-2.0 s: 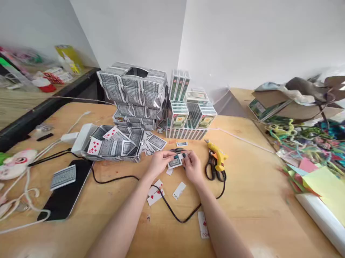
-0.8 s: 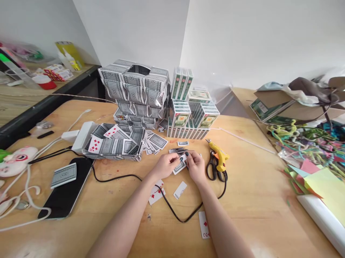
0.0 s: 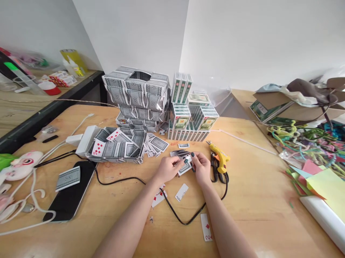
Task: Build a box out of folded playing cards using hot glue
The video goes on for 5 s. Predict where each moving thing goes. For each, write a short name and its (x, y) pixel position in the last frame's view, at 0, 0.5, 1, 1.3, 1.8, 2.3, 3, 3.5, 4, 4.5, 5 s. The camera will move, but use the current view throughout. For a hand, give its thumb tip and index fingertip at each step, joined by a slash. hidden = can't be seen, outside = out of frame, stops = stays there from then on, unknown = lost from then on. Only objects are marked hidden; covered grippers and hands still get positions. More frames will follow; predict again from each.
yellow hot glue gun: (222, 157) (222, 157) (222, 157) (222, 157) (222, 157) (222, 157) (222, 158) (229, 145) (199, 150) stops
patterned-back card piece: (184, 167) (182, 170) (177, 154) (181, 151) hidden hidden hidden hidden hidden hidden hidden
spade card piece: hidden hidden hidden hidden (176, 155) (166, 146) (168, 146) (169, 147) (171, 151) stops
left hand: (183, 162)/(180, 170) (184, 165)/(176, 171) (166, 148)/(172, 159) (172, 154)/(173, 151) (172, 153)/(174, 152) (163, 145)/(165, 140) (165, 145)/(166, 143) (164, 143)/(166, 144) (165, 148)/(167, 147) (166, 148)/(168, 150) (164, 147)/(166, 150)
right hand: (193, 154)/(190, 157) (190, 157)/(187, 158) (193, 156)/(191, 157) (201, 147)/(200, 147) (192, 154)/(194, 149) (186, 155)/(188, 151) (218, 159)/(228, 164) (222, 153)/(224, 155) (194, 159)/(202, 160) (193, 161)/(198, 163) (195, 160)/(199, 163)

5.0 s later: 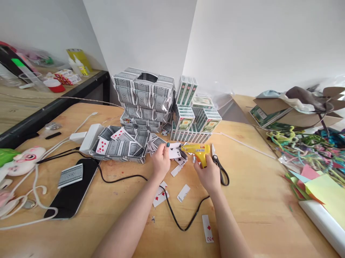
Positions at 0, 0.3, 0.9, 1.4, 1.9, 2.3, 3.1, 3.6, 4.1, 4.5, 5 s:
yellow hot glue gun: (200, 151) (201, 151) (222, 157) stops
spade card piece: (174, 150) (174, 150) (173, 148) (173, 149) (173, 149) (180, 155) (181, 161) (181, 165) (183, 169) stops
narrow white card strip: (176, 170) (176, 170) (176, 170) (176, 170) (178, 168) (184, 158) (187, 156) (187, 160) hidden hidden hidden
left hand: (167, 147)/(169, 150) (167, 146)/(169, 151) (165, 145)/(167, 150) (167, 145)/(169, 149) (167, 145)/(168, 151) (175, 150)/(177, 151) (181, 152)/(184, 156) (185, 161)/(185, 158) (186, 165)/(184, 166) stops
right hand: (197, 161)/(201, 164) (198, 161)/(201, 163) (217, 161)/(227, 163) (181, 171)/(175, 167) (179, 168)/(181, 170) (189, 161)/(187, 156) (192, 160)/(190, 157) (191, 161)/(190, 162) stops

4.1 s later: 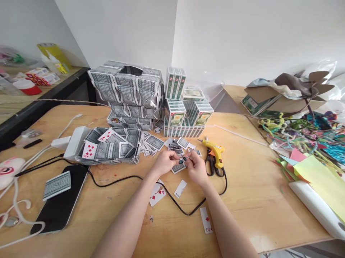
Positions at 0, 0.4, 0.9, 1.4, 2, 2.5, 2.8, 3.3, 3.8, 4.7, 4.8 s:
yellow hot glue gun: (216, 150) (216, 150) (216, 150) (216, 150) (216, 150) (216, 150) (216, 150) (216, 150) (216, 150) (201, 147) (199, 146)
two of clubs card piece: hidden hidden hidden hidden (177, 154) (177, 154) (176, 153) (172, 146) stops
left hand: (181, 162)/(179, 162) (180, 162)/(179, 163) (180, 160)/(177, 163) (180, 160)/(177, 163) (163, 144)/(168, 151) (170, 149)/(172, 152) (171, 153)/(175, 150) (168, 148)/(169, 148) stops
right hand: (185, 159)/(185, 159) (186, 158)/(184, 159) (186, 158)/(183, 158) (186, 157)/(185, 158) (197, 150)/(201, 141) (185, 158)/(180, 153) (186, 156)/(188, 157) (190, 153)/(194, 150) (197, 151)/(205, 143) unknown

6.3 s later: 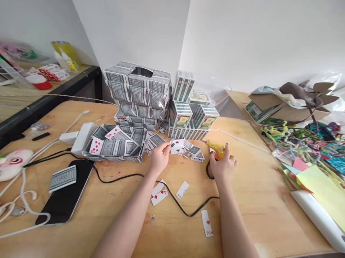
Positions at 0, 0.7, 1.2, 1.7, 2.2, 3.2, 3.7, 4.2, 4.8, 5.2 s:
two of clubs card piece: (177, 147) (176, 147) (178, 150) (182, 158) (180, 154) (183, 159) (183, 160) (181, 163) (181, 167) (184, 168)
white joker card strip: (182, 190) (182, 190) (182, 171) (192, 157) (194, 159) (191, 156) (191, 156) (189, 155) hidden hidden
left hand: (170, 147)/(172, 145) (170, 147)/(172, 145) (172, 149)/(175, 148) (176, 153)/(180, 150) (174, 151)/(178, 148) (178, 155)/(181, 153) (178, 157)/(182, 157) (184, 157)/(185, 155) (182, 163)/(183, 163) (185, 163)/(184, 164)
right hand: (213, 154)/(227, 146) (188, 192)/(180, 182) (185, 171)/(186, 172) (194, 159)/(195, 164) (197, 161)/(198, 161) (193, 159)/(193, 160) (193, 158)/(194, 160) (191, 159)/(193, 162) (191, 162)/(189, 164) (195, 157)/(197, 169)

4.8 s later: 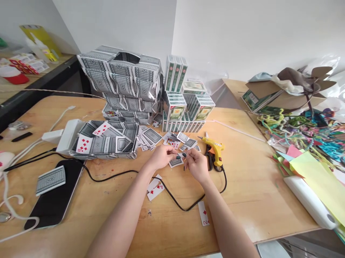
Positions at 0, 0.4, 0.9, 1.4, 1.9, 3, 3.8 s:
two of clubs card piece: (176, 161) (180, 162) (178, 159) (178, 158) (178, 140) hidden hidden
red face card piece: (158, 183) (158, 183) (158, 183) (158, 183) (158, 183) hidden (171, 141)
red diamond card strip: (154, 193) (154, 193) (154, 193) (154, 193) (154, 193) hidden (181, 147)
left hand: (178, 157)/(179, 157) (181, 157)/(180, 158) (181, 152)/(177, 154) (179, 150)/(177, 152) (166, 139)/(169, 144) (167, 143)/(169, 143) (165, 140)/(166, 139)
right hand: (186, 156)/(185, 158) (191, 151)/(193, 162) (183, 155)/(184, 159) (185, 154)/(186, 158) (171, 170)/(170, 165) (182, 159)/(181, 160) (188, 150)/(188, 147)

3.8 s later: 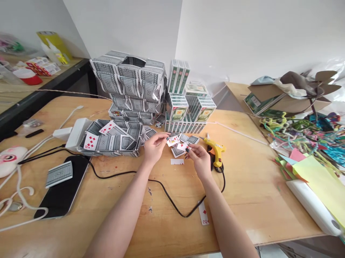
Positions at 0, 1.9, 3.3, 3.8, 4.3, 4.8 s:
yellow hot glue gun: (217, 149) (215, 145) (201, 142) (203, 143) (214, 149) (217, 150)
left hand: (167, 139)/(168, 139) (172, 142)/(174, 134) (174, 145)/(176, 139) (174, 144)/(175, 139) (173, 145)/(175, 140) (175, 145)/(177, 142)
right hand: (189, 150)/(190, 147) (210, 149)/(222, 141) (202, 152)/(202, 138) (204, 152)/(205, 138) (210, 153)/(225, 142) (200, 147)/(203, 142)

